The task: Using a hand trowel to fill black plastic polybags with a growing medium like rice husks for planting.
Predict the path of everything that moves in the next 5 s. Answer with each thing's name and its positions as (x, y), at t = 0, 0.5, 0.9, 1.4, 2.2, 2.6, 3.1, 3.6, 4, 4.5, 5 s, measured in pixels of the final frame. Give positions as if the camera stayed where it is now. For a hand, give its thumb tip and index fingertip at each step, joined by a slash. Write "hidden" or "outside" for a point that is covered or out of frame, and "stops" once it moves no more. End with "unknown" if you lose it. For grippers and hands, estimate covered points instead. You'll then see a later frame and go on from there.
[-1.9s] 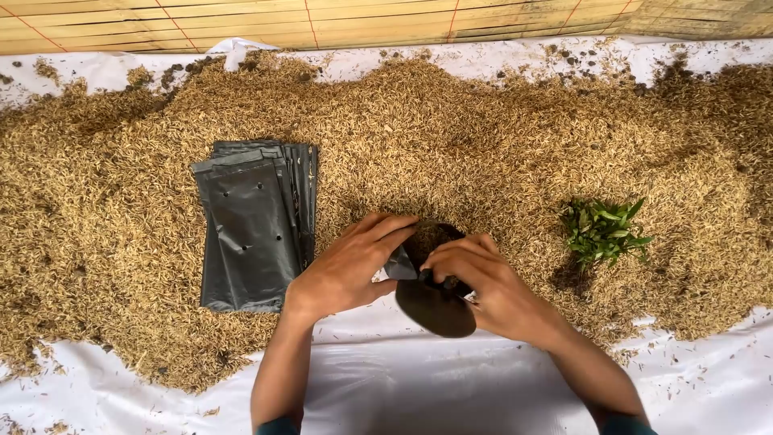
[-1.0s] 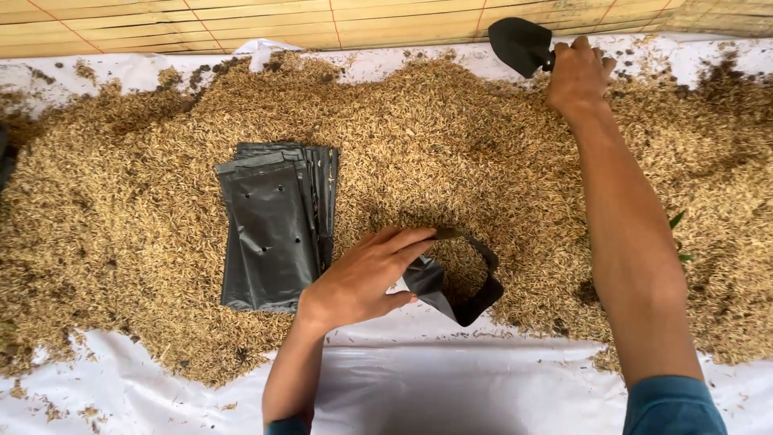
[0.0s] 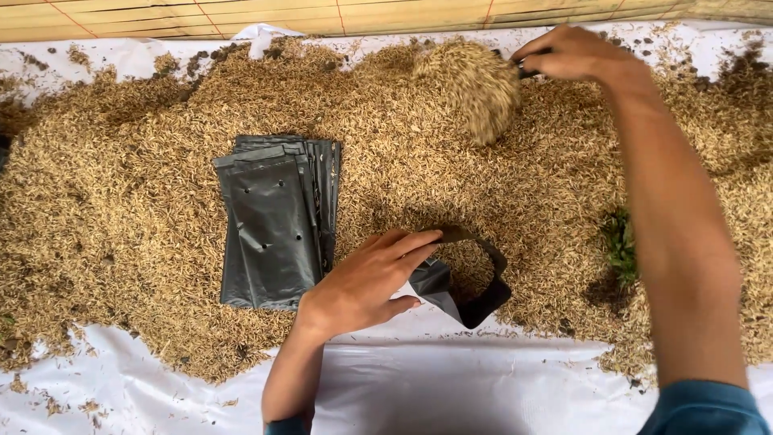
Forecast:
black hand trowel: (498, 68) (542, 48) (462, 59) (427, 65) (529, 56) (469, 25) (397, 66) (442, 53) (514, 57) (541, 83) (531, 121)
open black plastic polybag: (461, 275) (462, 276) (462, 276) (463, 276) (462, 277) (464, 275) (463, 273) (463, 274) (460, 277) (457, 280) (452, 249)
left hand: (416, 305)/(436, 247) (416, 304)/(437, 248) (418, 309)/(434, 251) (419, 310)/(436, 250) (416, 308)/(438, 250) (420, 312)/(438, 252) (421, 308)/(436, 252) (418, 306)/(436, 253) (423, 284)/(427, 275) (429, 324)/(419, 208) (457, 293)/(398, 222)
right hand: (519, 67)/(513, 58) (592, 43)/(573, 21) (496, 71)/(481, 66) (438, 78)/(426, 67) (574, 51)/(555, 21) (518, 44)/(494, 25) (423, 71)/(404, 63) (475, 65)/(463, 46) (544, 69)/(540, 47) (572, 97)/(570, 76) (563, 133)/(551, 112)

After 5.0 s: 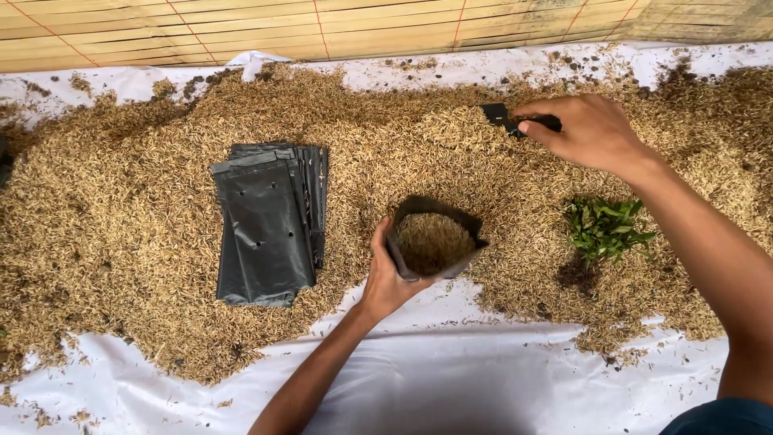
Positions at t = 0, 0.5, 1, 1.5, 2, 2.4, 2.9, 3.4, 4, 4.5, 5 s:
black hand trowel: (493, 121) (492, 194) (478, 189) (586, 123) (525, 141) (506, 141) (505, 139) (487, 183) (500, 170) (579, 216) (515, 243)
right hand: (520, 129)/(510, 113) (529, 192)/(511, 175) (532, 167)/(499, 159) (624, 118)/(637, 95) (559, 136)/(555, 120) (533, 138)/(528, 119) (545, 135)/(534, 116) (522, 176)/(508, 163) (547, 181)/(535, 158) (540, 218)/(526, 201) (481, 240)/(473, 240)

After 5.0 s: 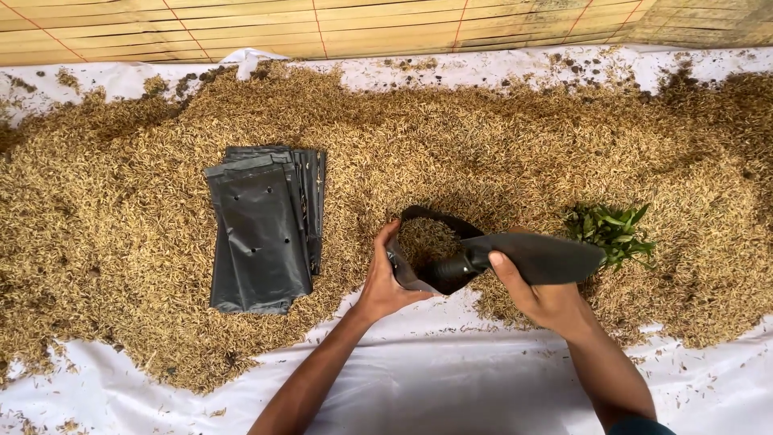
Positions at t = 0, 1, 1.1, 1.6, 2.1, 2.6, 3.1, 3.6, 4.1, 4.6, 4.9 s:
black hand trowel: (519, 257) (533, 262) (520, 255) (533, 261) (507, 273) (503, 263) (495, 287) (524, 298) (509, 323) (487, 295) (500, 290)
right hand: (485, 253)/(476, 253) (512, 256)/(501, 259) (503, 251)/(493, 255) (514, 252)/(508, 260) (488, 258)/(478, 265) (486, 256)/(479, 259) (474, 279)/(470, 284) (498, 290)/(496, 298) (495, 314)/(487, 304) (474, 283)/(467, 276) (488, 275)/(485, 277)

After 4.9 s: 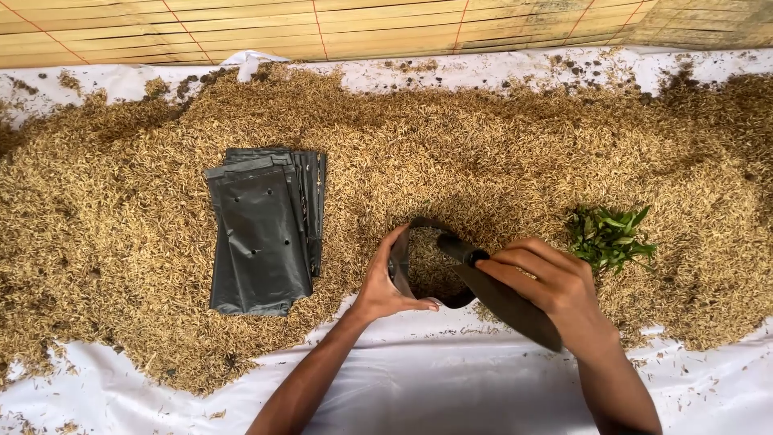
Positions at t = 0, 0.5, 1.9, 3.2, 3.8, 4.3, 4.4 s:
black hand trowel: (500, 292) (495, 295) (485, 317) (501, 294) (503, 231) (537, 82) (538, 85)
right hand: (488, 277)/(485, 279) (492, 283)/(482, 275) (473, 316)/(456, 293) (493, 287)/(483, 286) (466, 257)/(463, 238) (601, 116)/(568, 63) (591, 110)/(567, 70)

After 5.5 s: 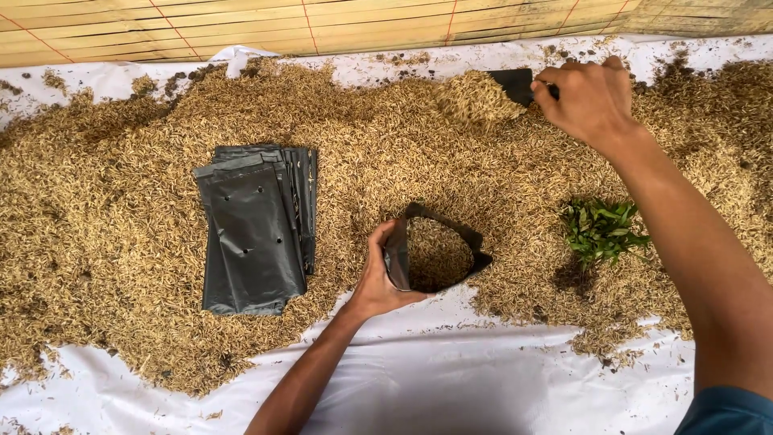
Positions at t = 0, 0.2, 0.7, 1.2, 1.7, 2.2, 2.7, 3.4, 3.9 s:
black hand trowel: (507, 89) (508, 100) (454, 209) (517, 140) (488, 105) (484, 123) (475, 117) (465, 215) (496, 158)
right hand: (537, 82)/(542, 80) (548, 90)/(543, 88) (475, 205)/(485, 201) (550, 132)/(545, 117) (508, 103)/(514, 99) (501, 121)/(499, 116) (504, 113)/(499, 112) (491, 204)/(492, 200) (530, 182)/(534, 173)

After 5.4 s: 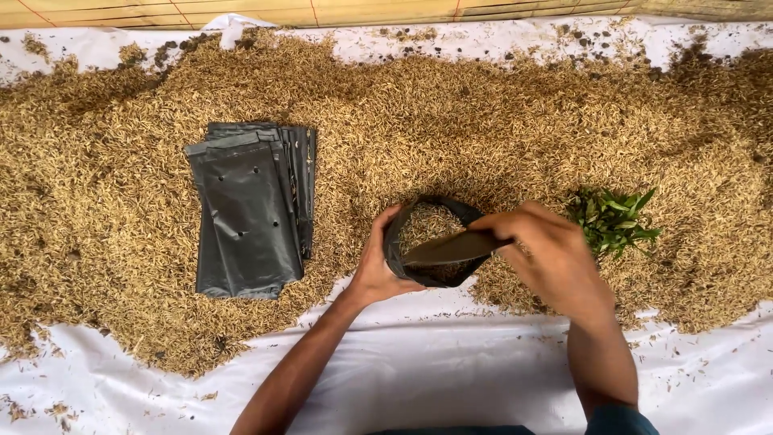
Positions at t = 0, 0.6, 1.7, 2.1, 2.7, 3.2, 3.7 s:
black hand trowel: (465, 247) (549, 253) (522, 270) (534, 258) (513, 257) (483, 273) (521, 276)
left hand: (431, 286)/(399, 206) (431, 300)/(394, 210) (421, 302)/(386, 212) (427, 286)/(383, 213) (427, 289)/(387, 211) (421, 284)/(377, 211) (422, 285)/(382, 212)
right hand: (495, 241)/(492, 240) (524, 254)/(519, 235) (507, 265)/(490, 261) (517, 249)/(506, 245) (502, 251)/(486, 245) (472, 268)/(451, 260) (506, 274)/(499, 274)

